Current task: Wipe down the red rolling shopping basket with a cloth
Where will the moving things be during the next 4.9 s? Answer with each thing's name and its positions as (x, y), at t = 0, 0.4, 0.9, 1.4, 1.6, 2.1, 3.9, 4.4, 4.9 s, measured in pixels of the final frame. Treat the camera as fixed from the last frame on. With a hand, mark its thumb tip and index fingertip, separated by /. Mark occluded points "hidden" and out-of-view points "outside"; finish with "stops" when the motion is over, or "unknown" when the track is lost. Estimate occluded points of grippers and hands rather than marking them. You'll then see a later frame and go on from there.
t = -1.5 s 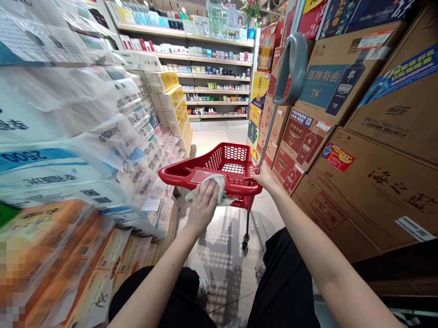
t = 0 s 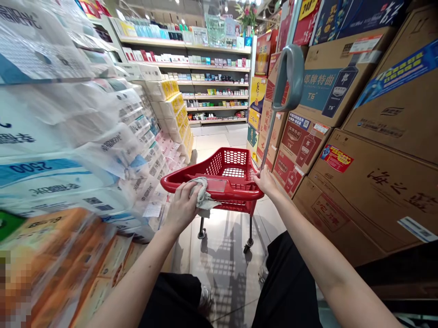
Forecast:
pale gray cleaning cloth: (202, 195) (204, 194) (195, 190) (200, 195) (193, 197) (198, 199) (199, 212) (212, 207) (213, 195)
left hand: (202, 200)/(204, 185) (204, 203)/(206, 188) (195, 199)/(196, 182) (196, 202)/(201, 186) (191, 203)/(196, 186) (198, 205)/(198, 188) (215, 186)/(211, 198) (215, 181)/(212, 193) (202, 172)/(206, 180)
right hand: (255, 177)/(258, 171) (256, 178)/(266, 168) (253, 174)/(256, 161) (239, 185)/(245, 190) (238, 186)/(244, 190) (241, 184)/(246, 188) (249, 180)/(254, 190) (255, 176)/(258, 185) (257, 172)/(260, 181)

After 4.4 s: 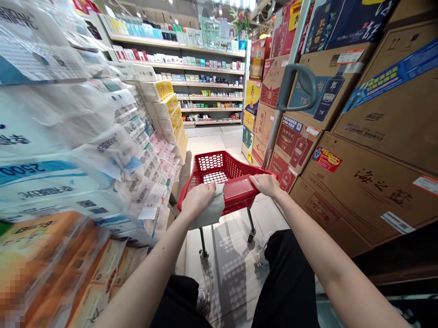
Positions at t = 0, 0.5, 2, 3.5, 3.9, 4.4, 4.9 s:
red rolling shopping basket: (220, 185) (225, 182) (224, 179) (229, 178) (227, 179) stops
pale gray cleaning cloth: (211, 207) (212, 195) hidden (225, 207) (217, 198) (234, 204) (226, 199)
left hand: (214, 181)/(211, 193) (202, 173)/(205, 181) unknown
right hand: (252, 176)/(255, 185) (254, 172)/(256, 182) (245, 168)/(250, 177) (252, 169)/(254, 177) (255, 169)/(256, 176) (259, 168)/(259, 175) (260, 168)/(259, 174)

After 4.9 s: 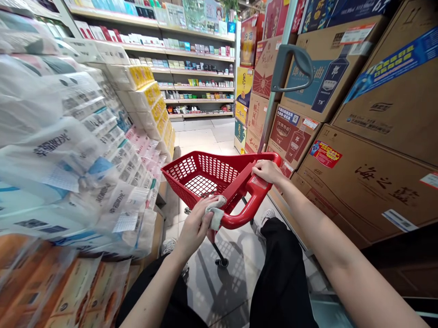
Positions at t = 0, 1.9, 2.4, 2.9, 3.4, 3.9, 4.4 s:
red rolling shopping basket: (214, 184) (213, 190) (212, 188) (206, 194) (207, 194) stops
pale gray cleaning cloth: (216, 210) hidden (245, 172) (238, 196) (239, 194) (239, 191) (245, 182)
right hand: (256, 168)/(254, 175) (256, 171)/(256, 170) (256, 169)/(256, 168) (257, 170)/(254, 171) (257, 169)/(254, 171) (258, 168)/(254, 167) (260, 167)/(255, 162)

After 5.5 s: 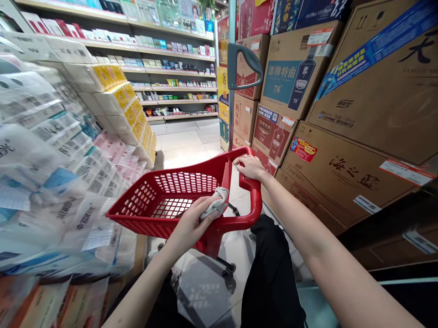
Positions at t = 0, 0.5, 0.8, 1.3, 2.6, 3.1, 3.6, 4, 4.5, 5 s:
pale gray cleaning cloth: (216, 203) (231, 209) (211, 208) (221, 204) (201, 204) (210, 205) (199, 205) (210, 204) (193, 207) (193, 208)
left hand: (215, 213)/(221, 201) (228, 224)/(235, 210) (209, 221)/(213, 206) (232, 221)/(235, 202) (200, 209)/(205, 199) (211, 208)/(216, 200) (203, 209)/(206, 204) (213, 209)/(216, 203) (198, 211)/(199, 207) (196, 211)/(195, 208)
right hand: (239, 166)/(236, 165) (237, 164)/(235, 165) (237, 165)/(235, 166) (235, 174)/(236, 165) (239, 170)/(238, 159) (240, 169)/(240, 160) (241, 171)/(239, 163) (237, 176)/(237, 173) (233, 187)/(240, 192) (234, 188)/(240, 192)

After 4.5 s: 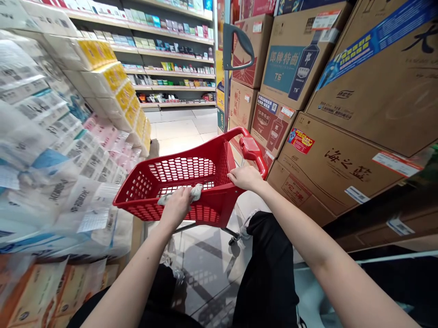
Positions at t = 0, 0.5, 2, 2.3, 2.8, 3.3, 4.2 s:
red rolling shopping basket: (186, 182) (188, 183) (188, 180) (189, 180) (189, 178) (189, 178) (193, 176)
pale gray cleaning cloth: (189, 193) (188, 194) (201, 191) (178, 195) (196, 190) (193, 191) (175, 197)
left hand: (194, 197)/(194, 193) (191, 197)/(191, 194) (204, 194)/(204, 189) (185, 197)/(185, 193) (201, 193)/(202, 188) (199, 192)/(201, 188) (180, 200)/(182, 196)

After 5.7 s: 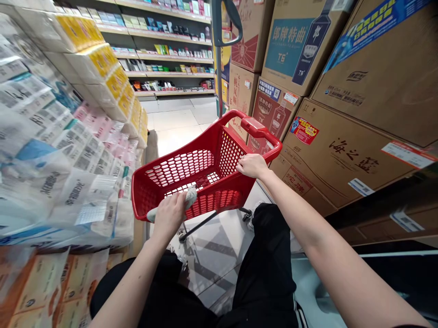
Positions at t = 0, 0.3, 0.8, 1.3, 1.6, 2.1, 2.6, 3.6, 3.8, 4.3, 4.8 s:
red rolling shopping basket: (196, 174) (197, 173) (195, 175) (194, 175) (193, 171) (191, 171) (187, 173) (188, 173) (190, 169) stops
pale gray cleaning cloth: (179, 201) (176, 203) (193, 196) (194, 195) (193, 192) (205, 183) (203, 186) (203, 185) (204, 181) (193, 184) (196, 182)
left hand: (186, 203)/(187, 196) (184, 204)/(185, 197) (201, 198)/(203, 188) (200, 197)/(203, 185) (200, 193)/(202, 183) (215, 184)/(216, 173) (210, 191)/(213, 176) (209, 189)/(214, 174) (208, 186)/(214, 171) (195, 189)/(202, 174) (205, 185)/(207, 173)
right hand: (240, 164)/(243, 166) (239, 164)/(243, 167) (240, 164)/(244, 167) (239, 162)/(244, 165) (237, 159)/(242, 163) (232, 161)/(237, 164) (230, 163)/(236, 166) (225, 172)/(239, 169) (226, 169)/(239, 167) stops

